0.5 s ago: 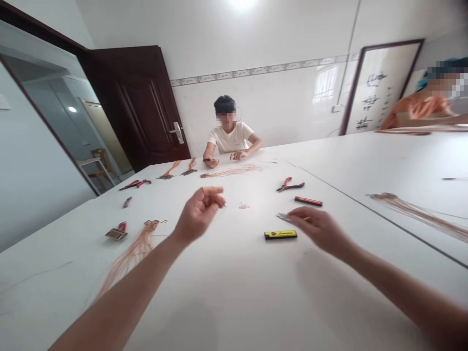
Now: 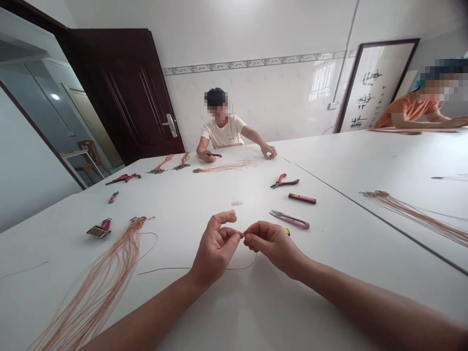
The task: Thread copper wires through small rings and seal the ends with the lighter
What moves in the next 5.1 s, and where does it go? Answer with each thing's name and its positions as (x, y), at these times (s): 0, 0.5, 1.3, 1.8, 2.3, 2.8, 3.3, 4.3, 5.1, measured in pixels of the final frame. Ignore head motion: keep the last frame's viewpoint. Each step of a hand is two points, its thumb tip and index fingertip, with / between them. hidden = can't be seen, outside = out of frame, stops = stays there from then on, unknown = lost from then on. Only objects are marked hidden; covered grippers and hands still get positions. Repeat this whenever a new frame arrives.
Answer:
yellow lighter: (286, 232) (286, 232) (286, 232) (286, 232) (286, 232) (286, 232) (286, 232) (258, 230) (256, 234)
copper wire with metal hook: (235, 268) (239, 265) (235, 270) (239, 279) (230, 283) (231, 257) (240, 274) (252, 283) (250, 280)
left hand: (239, 235)/(235, 218) (244, 240)/(243, 227) (243, 238)/(239, 227) (247, 245)/(243, 234) (246, 245)/(240, 232) (218, 223)/(212, 218) (224, 223)/(218, 217) (246, 242)/(242, 234) (243, 236)/(240, 231)
right hand: (247, 237)/(246, 241) (255, 231)/(253, 237) (254, 236)/(252, 243) (256, 239)/(256, 247) (251, 244)/(253, 254) (240, 305)/(242, 310) outside/(235, 336) (256, 233)/(261, 247) (257, 226)/(258, 246)

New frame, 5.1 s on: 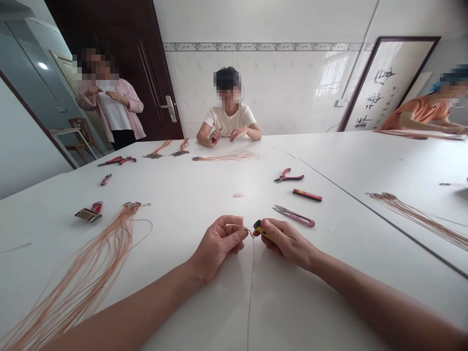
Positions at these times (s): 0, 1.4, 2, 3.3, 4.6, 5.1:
pink thread snips: (294, 215) (294, 215) (290, 212) (258, 237) (309, 220) (309, 220)
copper wire with metal hook: (252, 278) (257, 283) (258, 287) (254, 289) (252, 279) (394, 258)
left hand: (247, 230)/(243, 225) (250, 235)/(246, 232) (250, 237)/(246, 232) (247, 237)/(247, 224) (251, 242)/(247, 226) (257, 247)/(256, 225)
right hand: (263, 220)/(261, 241) (258, 232)/(264, 235) (290, 213)/(295, 218) (259, 241)/(259, 245) (257, 242)/(259, 253) unknown

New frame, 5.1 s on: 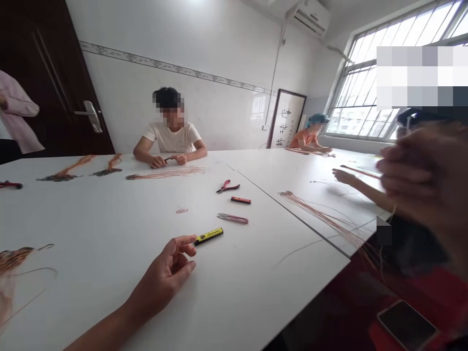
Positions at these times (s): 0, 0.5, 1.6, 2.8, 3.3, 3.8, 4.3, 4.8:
copper wire with metal hook: (285, 238) (336, 209) hidden hidden hidden hidden hidden hidden
copper wire with metal hook: hidden hidden hidden (31, 246) (44, 245) (171, 258) (180, 272) (179, 274)
left hand: (194, 259)/(195, 239) (195, 264)/(200, 243) (183, 262)/(189, 248) (32, 235)/(39, 218) (60, 227)/(48, 211) (181, 227)/(177, 216) (192, 242)/(186, 228) (187, 241)/(184, 230)

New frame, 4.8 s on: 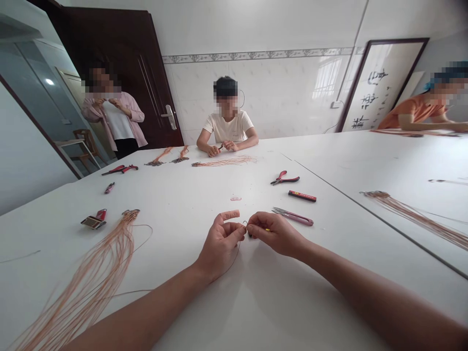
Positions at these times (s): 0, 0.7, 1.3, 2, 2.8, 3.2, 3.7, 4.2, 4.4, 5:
yellow lighter: (258, 232) (258, 232) (261, 217) (259, 224) (252, 217) (259, 218) (258, 227) stops
right hand: (252, 228)/(252, 234) (256, 228)/(251, 228) (259, 221)/(261, 225) (256, 211)/(265, 234) (252, 218)/(254, 229) (252, 220)/(259, 228) (254, 213)/(261, 235) (253, 218)/(263, 237) stops

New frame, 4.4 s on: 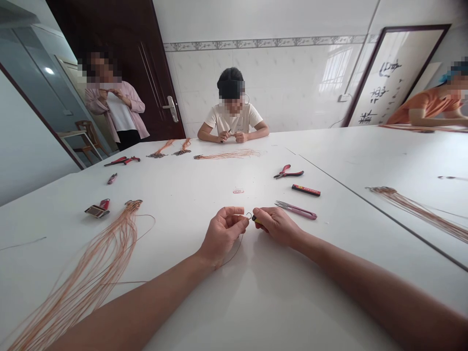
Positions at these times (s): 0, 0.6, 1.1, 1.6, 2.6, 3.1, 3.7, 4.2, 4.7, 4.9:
yellow lighter: (257, 221) (256, 220) (257, 222) (264, 219) (270, 217) stops
copper wire with metal hook: (236, 252) (237, 252) (231, 260) (236, 252) (337, 200) outside (467, 223) hidden hidden hidden
left hand: (248, 220)/(244, 212) (248, 221)/(245, 213) (248, 225)/(242, 217) (249, 220)/(245, 213) (257, 229)/(255, 220) (262, 232)/(259, 223) (260, 232)/(259, 228) (244, 226)/(243, 212) (158, 195)/(161, 188) (125, 207)/(129, 200)
right hand: (256, 210)/(264, 228) (257, 211)/(262, 228) (253, 223)/(256, 227) (255, 221)/(247, 222) outside outside (387, 166)/(391, 166) (252, 214)/(244, 212) (250, 232)/(243, 232) (250, 232)/(244, 233)

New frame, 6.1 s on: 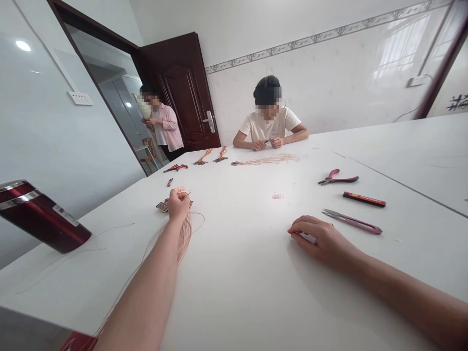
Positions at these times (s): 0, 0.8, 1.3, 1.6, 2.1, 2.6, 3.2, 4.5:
copper wire with metal hook: (184, 207) (180, 199) (159, 156) (155, 101) (260, 294) (255, 299) (256, 303) (258, 308)
left hand: (187, 197)/(184, 189) (177, 178)/(170, 171) (158, 125)/(145, 117) (152, 55)/(129, 40) (291, 232)/(285, 216) (292, 239)/(285, 224) (294, 239)/(285, 224) (296, 245)/(291, 228)
right hand: (298, 235)/(290, 238) (298, 237)/(290, 242) (298, 239)/(290, 243) (299, 238)/(291, 243) (302, 230)/(292, 218) (293, 237)/(290, 232) (296, 236)/(292, 225) (299, 239)/(288, 225)

